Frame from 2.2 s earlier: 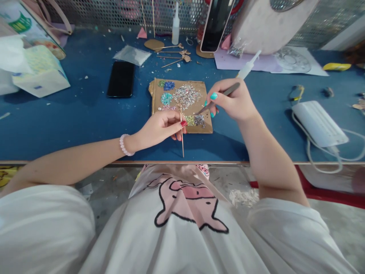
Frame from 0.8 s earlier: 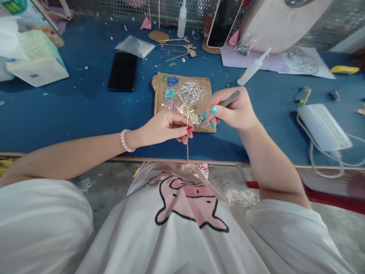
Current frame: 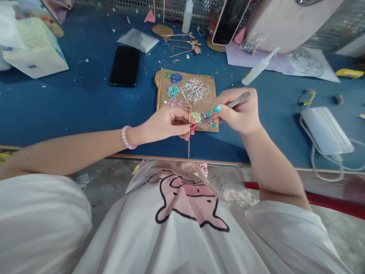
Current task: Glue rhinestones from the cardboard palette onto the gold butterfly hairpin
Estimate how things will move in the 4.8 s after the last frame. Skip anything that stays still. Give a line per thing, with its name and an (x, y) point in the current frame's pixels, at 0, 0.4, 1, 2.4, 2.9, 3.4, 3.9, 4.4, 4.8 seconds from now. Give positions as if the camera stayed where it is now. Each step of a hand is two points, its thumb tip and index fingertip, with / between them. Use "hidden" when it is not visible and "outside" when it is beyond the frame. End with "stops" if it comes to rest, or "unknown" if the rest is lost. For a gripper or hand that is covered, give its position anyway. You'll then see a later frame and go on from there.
gold butterfly hairpin: (189, 126) (189, 123) (188, 119) stops
metal tweezers: (225, 108) (229, 106) (229, 109) (228, 112) (230, 109) (229, 110) (228, 111) (228, 110) (231, 105)
left hand: (194, 131)/(194, 129) (196, 126)/(196, 126) (197, 116)/(193, 121) (196, 116)/(194, 120) (196, 117)/(193, 120) (197, 116)/(195, 117) stops
right hand: (211, 110)/(210, 117) (216, 104)/(214, 114) (217, 106)/(210, 111) (216, 107)/(210, 112) (220, 103)/(212, 111) (219, 105)/(210, 111) (217, 109)/(210, 113) (218, 106)/(210, 113) (228, 97)/(217, 108)

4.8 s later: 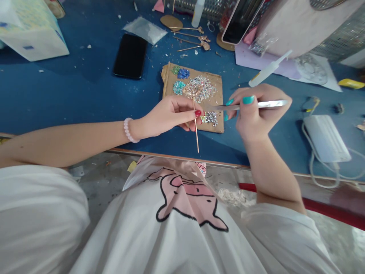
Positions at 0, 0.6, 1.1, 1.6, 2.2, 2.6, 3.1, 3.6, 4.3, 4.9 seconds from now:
gold butterfly hairpin: (195, 117) (195, 120) (195, 118) (196, 117) (194, 115) (194, 105) (189, 101) (187, 96) stops
metal tweezers: (245, 106) (239, 113) (240, 115) (241, 115) (245, 111) (249, 108) (240, 111) stops
left hand: (204, 116)/(203, 117) (208, 116)/(203, 118) (206, 119)/(202, 122) (205, 119)/(204, 121) (204, 115)/(202, 118) (195, 112)/(198, 119) (197, 117)/(198, 123) (199, 117)/(200, 119) (196, 119)/(199, 120) (194, 119)/(199, 121)
right hand: (245, 97)/(227, 108) (227, 109)/(218, 114) (229, 108)/(221, 116) (228, 108)/(221, 116) (238, 102)/(224, 114) (246, 97)/(229, 108) (233, 105)/(220, 114) (228, 111)/(219, 114) unknown

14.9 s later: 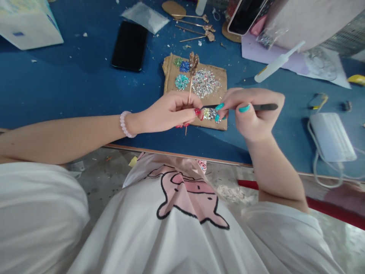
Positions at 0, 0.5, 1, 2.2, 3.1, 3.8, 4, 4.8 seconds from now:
metal tweezers: (240, 107) (242, 105) (240, 107) (252, 101) (238, 111) (246, 105) stops
left hand: (192, 115)/(199, 118) (191, 114)/(196, 120) (192, 115)/(195, 120) (193, 117)/(202, 117) (201, 115)/(197, 114) (200, 112)/(201, 114) (198, 116)/(201, 115) (197, 119)/(202, 119)
right hand: (238, 106)/(218, 112) (240, 103)/(220, 108) (236, 106)/(219, 110) (260, 87)/(226, 103) (235, 115)/(211, 117) (258, 94)/(224, 106) (259, 92)/(222, 108) (259, 84)/(223, 106)

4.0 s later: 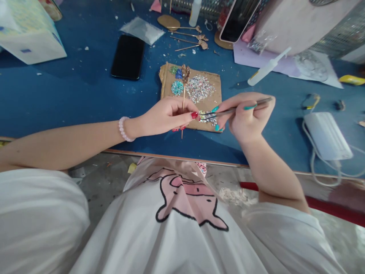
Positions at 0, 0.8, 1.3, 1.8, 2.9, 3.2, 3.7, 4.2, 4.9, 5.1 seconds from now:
metal tweezers: (236, 108) (235, 107) (233, 110) (233, 107) (232, 108) (233, 108) (231, 109) (229, 110) (229, 106) (227, 107)
left hand: (193, 120)/(196, 119) (192, 122)/(197, 123) (192, 122)/(194, 123) (193, 121)/(195, 121) (190, 118)/(195, 119) (190, 118)/(195, 119) (190, 119)/(192, 120) (189, 121)/(188, 124) (190, 116)/(191, 119) (192, 117)/(192, 119)
right hand: (245, 97)/(215, 111) (244, 90)/(216, 109) (236, 91)/(212, 112) (240, 90)/(214, 109) (243, 89)/(213, 110) (246, 90)/(214, 109) (239, 92)/(211, 110) (234, 96)/(211, 112) (232, 94)/(212, 109) (230, 95)/(211, 109)

